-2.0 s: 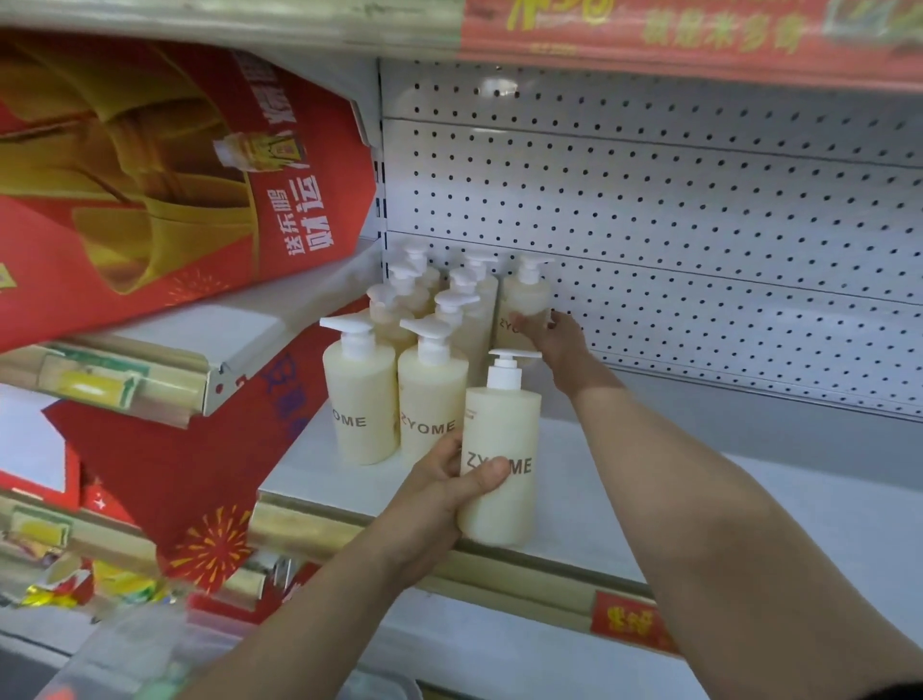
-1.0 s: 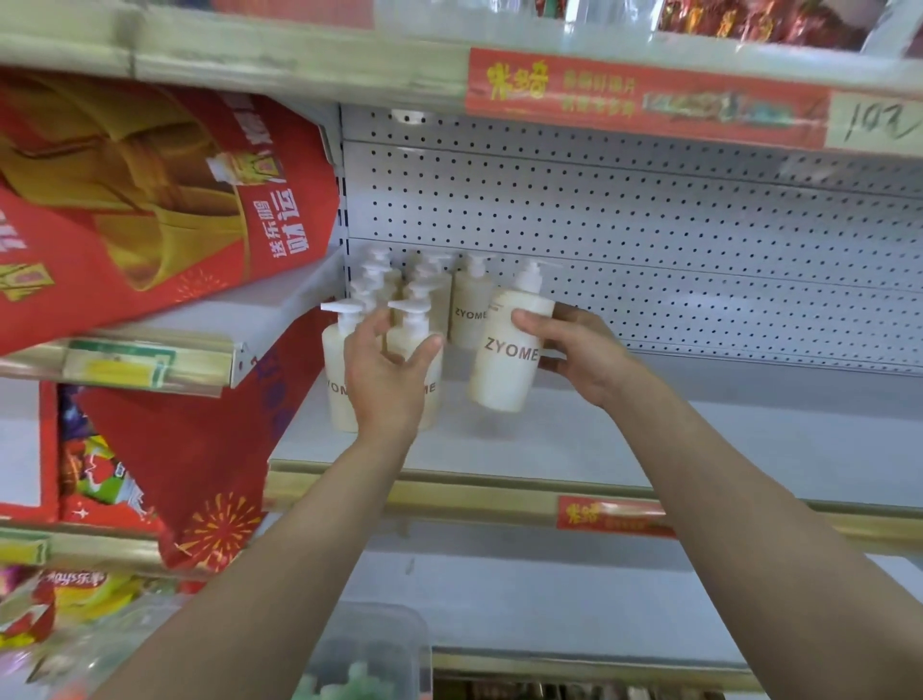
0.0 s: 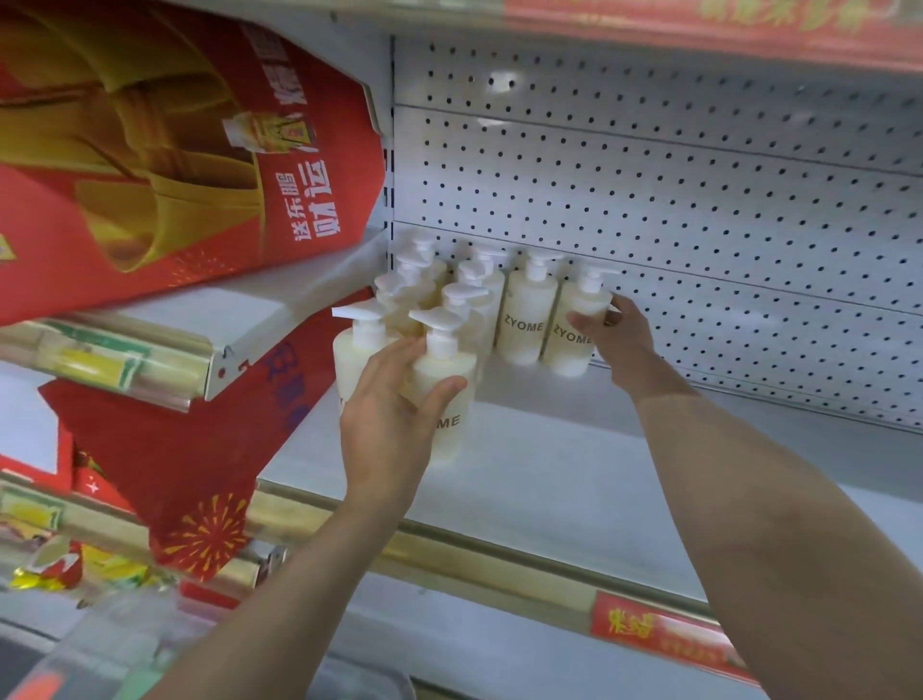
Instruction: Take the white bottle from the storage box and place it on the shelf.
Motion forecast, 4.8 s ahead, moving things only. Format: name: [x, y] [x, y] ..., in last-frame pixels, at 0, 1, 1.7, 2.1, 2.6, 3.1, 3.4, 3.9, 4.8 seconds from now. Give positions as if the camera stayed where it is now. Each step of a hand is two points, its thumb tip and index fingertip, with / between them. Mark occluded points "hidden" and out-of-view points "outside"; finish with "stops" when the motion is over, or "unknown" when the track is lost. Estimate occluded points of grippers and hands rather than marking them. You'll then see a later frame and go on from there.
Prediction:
white ZYOME pump bottle: [443, 397] [432, 401] [511, 400] [526, 352] [518, 335] stops
white ZYOME pump bottle: [359, 361] [374, 379] [386, 398] [387, 396] [388, 395] [392, 408] [451, 436] [591, 399] [577, 345]
left hand: [458, 377]/[427, 341] [395, 364]/[368, 317] [400, 380]/[378, 345] [401, 385]/[379, 344] [400, 387]/[378, 340] [389, 388]/[383, 337] [425, 403]/[436, 369] [460, 370]/[442, 320] [453, 370]/[442, 328]
right hand: [567, 312]/[599, 296] [415, 402]/[454, 360] [496, 396]/[546, 357] [513, 349]/[553, 319] [505, 331]/[545, 308] [381, 393]/[393, 364] [432, 446]/[469, 393] [578, 402]/[616, 368] [564, 347]/[602, 321]

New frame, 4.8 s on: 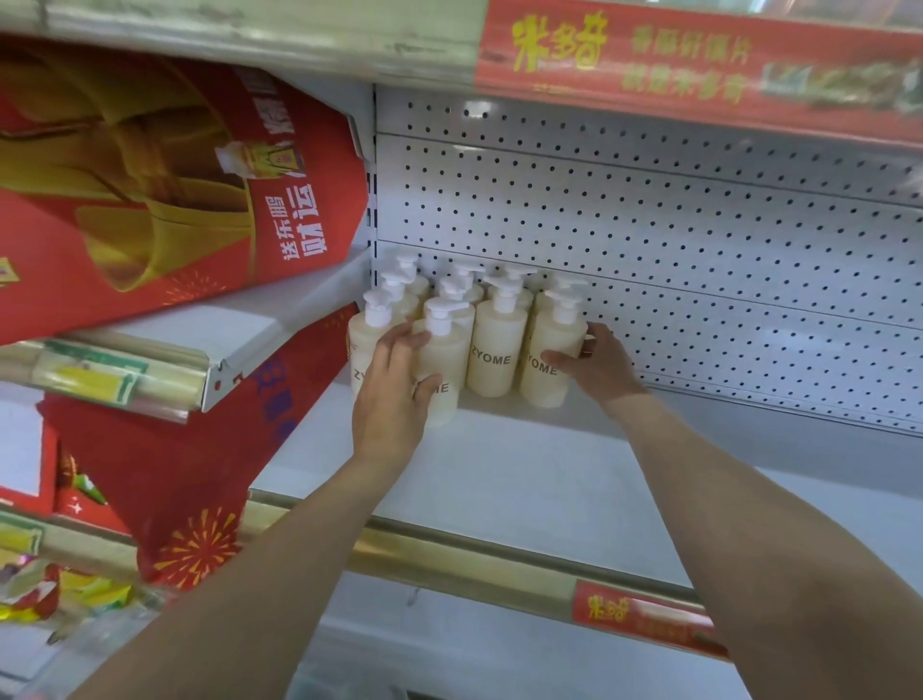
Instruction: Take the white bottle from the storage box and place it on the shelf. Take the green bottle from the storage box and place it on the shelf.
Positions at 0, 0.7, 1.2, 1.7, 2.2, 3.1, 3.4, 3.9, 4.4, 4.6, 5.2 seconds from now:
green bottle: hidden hidden hidden outside outside outside outside outside [406, 583] [542, 444] [625, 371]
green bottle: hidden hidden hidden outside outside outside outside outside [289, 585] [380, 469] [509, 379]
left hand: [436, 379]/[426, 340] [405, 371]/[392, 312] [272, 401]/[255, 336] [166, 614]/[157, 553] outside outside outside outside [301, 594]/[364, 543] [408, 486]/[428, 452] [525, 402]/[504, 370]
right hand: [540, 355]/[575, 330] [533, 362]/[578, 317] [405, 420]/[465, 350] [289, 615]/[365, 542] outside outside outside outside [396, 549]/[398, 509] [529, 432]/[532, 409] [611, 377]/[631, 352]

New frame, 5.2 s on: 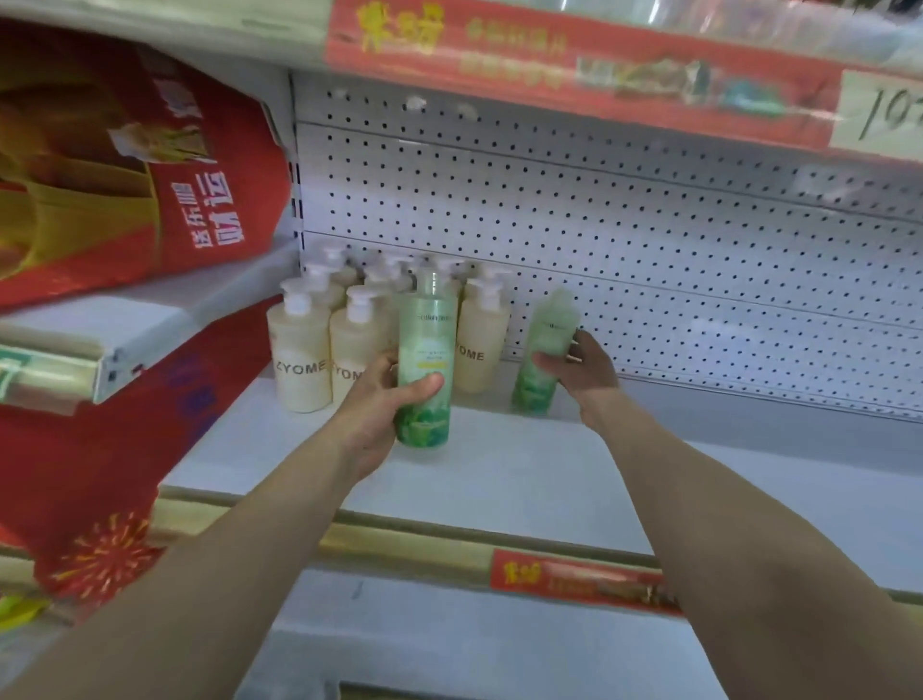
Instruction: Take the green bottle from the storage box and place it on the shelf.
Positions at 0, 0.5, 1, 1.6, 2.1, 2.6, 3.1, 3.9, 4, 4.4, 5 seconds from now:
green bottle: [545, 354] [531, 321] [530, 317] stops
green bottle: [425, 361] [449, 344] [474, 340] [572, 342] [575, 325] [560, 322] [563, 310] stops
left hand: [441, 383]/[425, 355] [465, 365]/[451, 341] [491, 361]/[476, 339] [590, 352]/[564, 340] [503, 321]/[471, 305] [499, 322]/[474, 308] [497, 324]/[474, 303] [251, 411]/[211, 345] [194, 472]/[160, 407] outside/[84, 674] outside
right hand: [533, 360]/[552, 336] [522, 328]/[543, 307] [523, 325]/[541, 311] [580, 323]/[569, 315] [571, 323]/[583, 304] [555, 321]/[570, 302] [565, 310]/[599, 292] [338, 420]/[396, 340] [288, 470]/[352, 388] outside/[244, 624] outside

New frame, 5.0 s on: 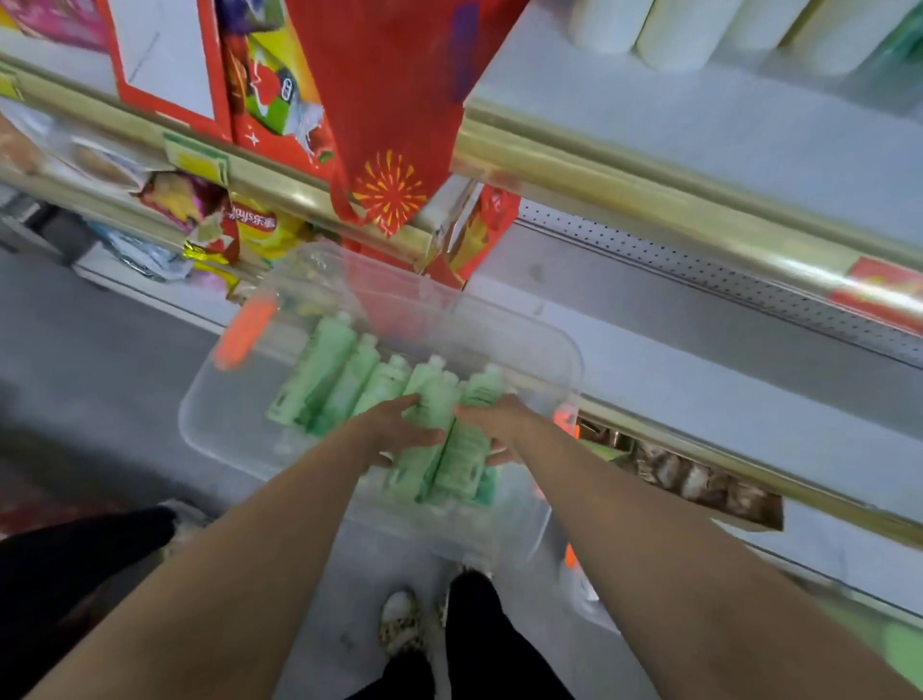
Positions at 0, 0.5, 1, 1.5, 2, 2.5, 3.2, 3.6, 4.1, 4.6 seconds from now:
green bottle: [469, 436] [461, 415] [484, 360] [890, 144] outside outside outside outside outside outside
green bottle: [424, 437] [413, 421] [403, 370] [667, 179] outside outside outside outside outside outside
left hand: [445, 437]/[419, 399] [435, 403]/[433, 411] [425, 343]/[441, 350] [735, 212]/[706, 163] outside outside outside outside outside outside
right hand: [446, 407]/[487, 412] [455, 392]/[446, 402] [472, 340]/[458, 344] [897, 121]/[776, 121] outside outside outside outside outside outside

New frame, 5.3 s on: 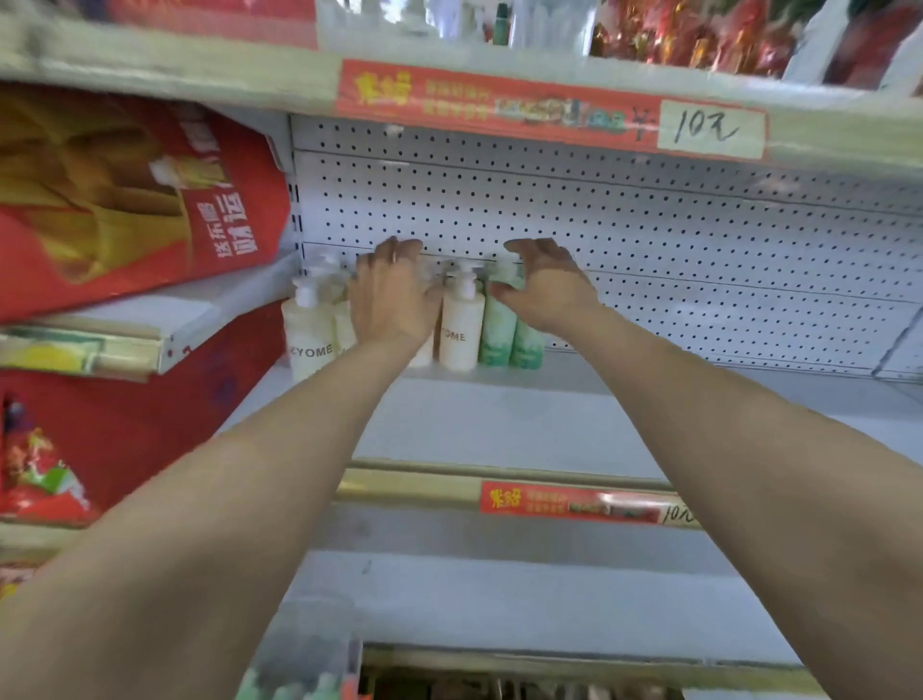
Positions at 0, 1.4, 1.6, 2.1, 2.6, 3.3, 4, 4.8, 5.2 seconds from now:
green bottle: outside outside outside outside outside outside [281, 523] [517, 334] [510, 338]
green bottle: outside outside outside outside outside outside [140, 547] [388, 344] [435, 343]
left hand: [437, 283]/[417, 244] outside outside outside outside outside [150, 550]/[206, 519] [393, 345]/[396, 342] [443, 347]/[435, 344]
right hand: [491, 282]/[511, 242] outside outside outside outside outside [269, 526]/[267, 518] [503, 350]/[530, 327] [496, 356]/[517, 328]

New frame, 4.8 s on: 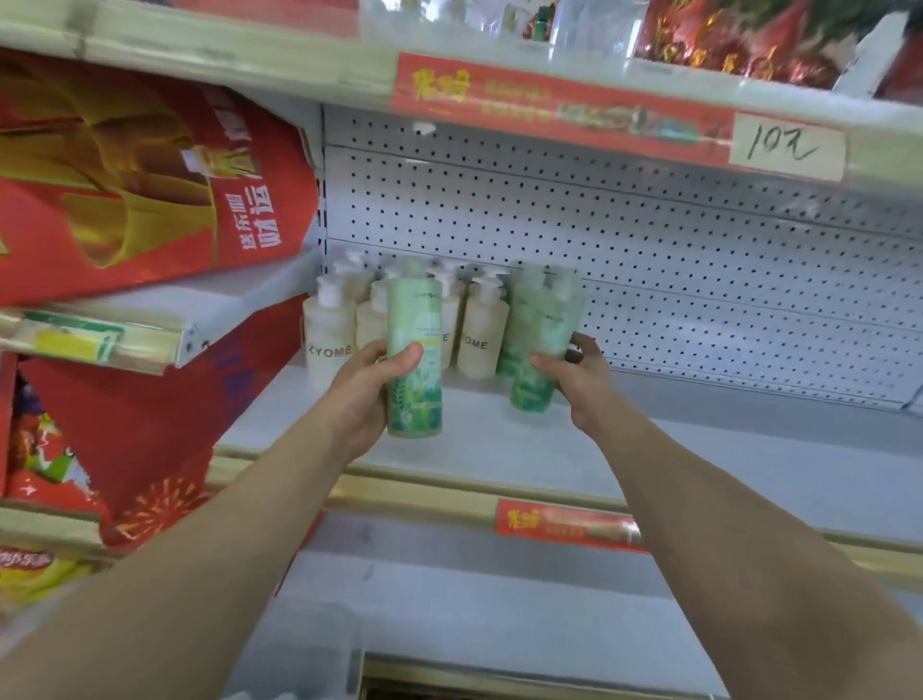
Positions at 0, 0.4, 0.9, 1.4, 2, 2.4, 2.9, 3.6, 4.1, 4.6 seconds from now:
green bottle: [544, 346] [534, 350] [525, 336] [538, 305] [530, 335] [526, 337] [523, 340] [523, 340] [523, 340] hidden
green bottle: [414, 351] [461, 352] [493, 346] [569, 342] [576, 343] [568, 343] [558, 356] [558, 356] [558, 356] hidden
left hand: [420, 352]/[420, 348] [469, 357]/[459, 351] [498, 352]/[487, 343] [567, 337]/[569, 339] [542, 307]/[513, 292] [542, 311]/[512, 297] [481, 310]/[452, 269] [188, 454]/[173, 421] outside outside
right hand: [528, 362]/[557, 339] [519, 367]/[542, 339] [511, 351]/[531, 341] [573, 314]/[555, 315] [564, 346]/[580, 326] [557, 344]/[582, 324] [516, 317]/[540, 266] [261, 464]/[315, 419] [231, 698]/[278, 665] outside

